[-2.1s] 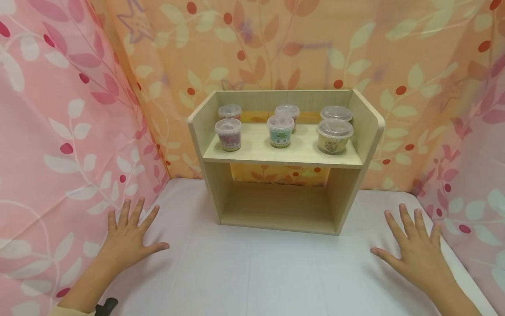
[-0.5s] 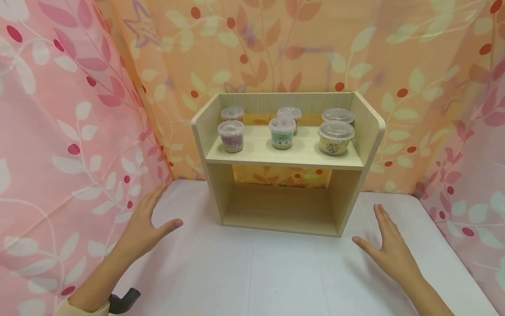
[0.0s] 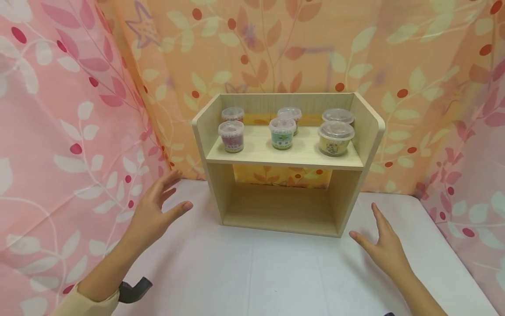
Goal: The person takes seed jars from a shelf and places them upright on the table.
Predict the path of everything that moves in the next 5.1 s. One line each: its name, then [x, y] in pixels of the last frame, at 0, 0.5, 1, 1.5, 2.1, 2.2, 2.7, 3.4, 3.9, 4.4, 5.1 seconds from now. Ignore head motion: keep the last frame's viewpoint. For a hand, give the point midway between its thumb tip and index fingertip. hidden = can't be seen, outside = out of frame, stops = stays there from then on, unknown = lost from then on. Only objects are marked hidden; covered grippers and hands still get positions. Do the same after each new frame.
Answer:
small seed jar with purple label: [232, 136] [232, 136] [232, 136] [232, 136] [232, 134] [231, 135] [232, 134] [214, 173] [221, 208] [229, 226] [233, 234]
left hand: [184, 188] [208, 166] [227, 140] [227, 127] [230, 131] [228, 132] [230, 132] [214, 172] [220, 211] [228, 229] [233, 235]
right hand: [364, 219] [360, 215] [352, 211] [345, 213] [339, 216] stops

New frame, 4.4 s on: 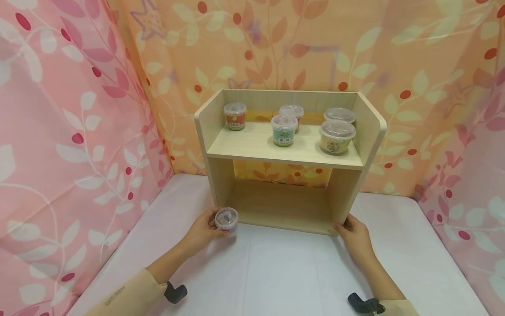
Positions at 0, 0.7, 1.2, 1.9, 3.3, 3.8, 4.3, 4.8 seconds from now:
small seed jar with purple label: [227, 221] [232, 229] stops
left hand: [226, 224] [231, 230] [231, 230] [221, 204] [241, 102] [239, 106] [238, 110] [239, 113]

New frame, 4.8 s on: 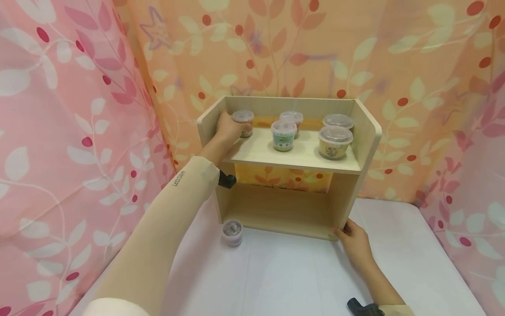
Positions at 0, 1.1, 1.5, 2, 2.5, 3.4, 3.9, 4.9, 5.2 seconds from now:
small seed jar with red label: [243, 123] [242, 120] [238, 135] [226, 171] [215, 213] [218, 254] [221, 255] stops
left hand: [240, 119] [242, 114] [236, 130] [223, 167] [216, 212] [219, 256] [221, 258] [218, 216] [234, 182]

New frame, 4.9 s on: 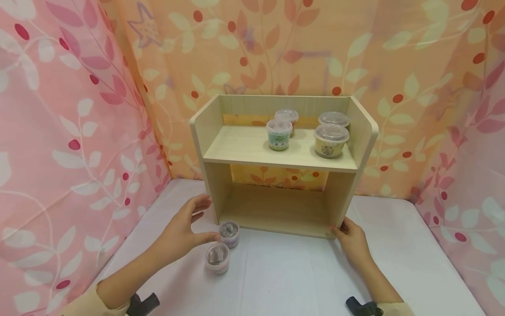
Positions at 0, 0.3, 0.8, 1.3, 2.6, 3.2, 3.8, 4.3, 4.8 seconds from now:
small seed jar with green label: [279, 134] [279, 134] [279, 134] [279, 134] [272, 152] [268, 202] [272, 232] stops
left hand: [214, 218] [230, 184] [255, 133] [271, 121] [269, 143] [266, 199] [272, 231] [273, 235] [272, 235]

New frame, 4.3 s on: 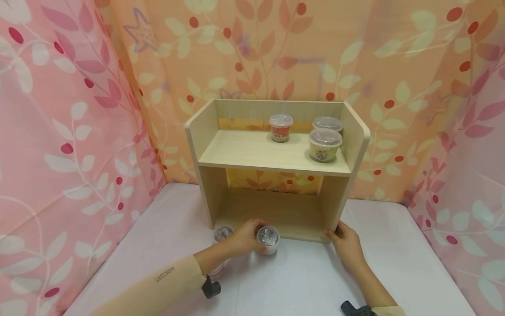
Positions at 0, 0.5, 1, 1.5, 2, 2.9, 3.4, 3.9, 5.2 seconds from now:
small seed jar with red label: [280, 128] [280, 128] [280, 128] [280, 128] [280, 128] [280, 128] [283, 128] [281, 128] [261, 188]
left hand: [268, 240] [268, 240] [267, 238] [276, 220] [280, 147] [278, 115] [281, 121] [280, 117] [263, 183]

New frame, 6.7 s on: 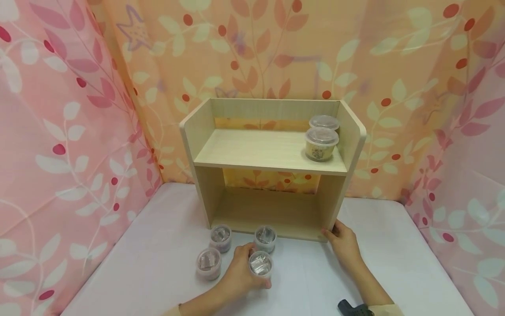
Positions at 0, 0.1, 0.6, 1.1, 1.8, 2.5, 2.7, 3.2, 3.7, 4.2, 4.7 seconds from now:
wide seed jar with yellow label: [321, 144] [321, 144] [321, 144] [321, 144] [321, 144] [321, 143] [321, 144] [314, 149] [304, 211] [302, 234] [306, 241]
left hand: [261, 266] [261, 260] [279, 207] [304, 140] [314, 131] [321, 136] [322, 136] [313, 141] [305, 207] [304, 235] [307, 241]

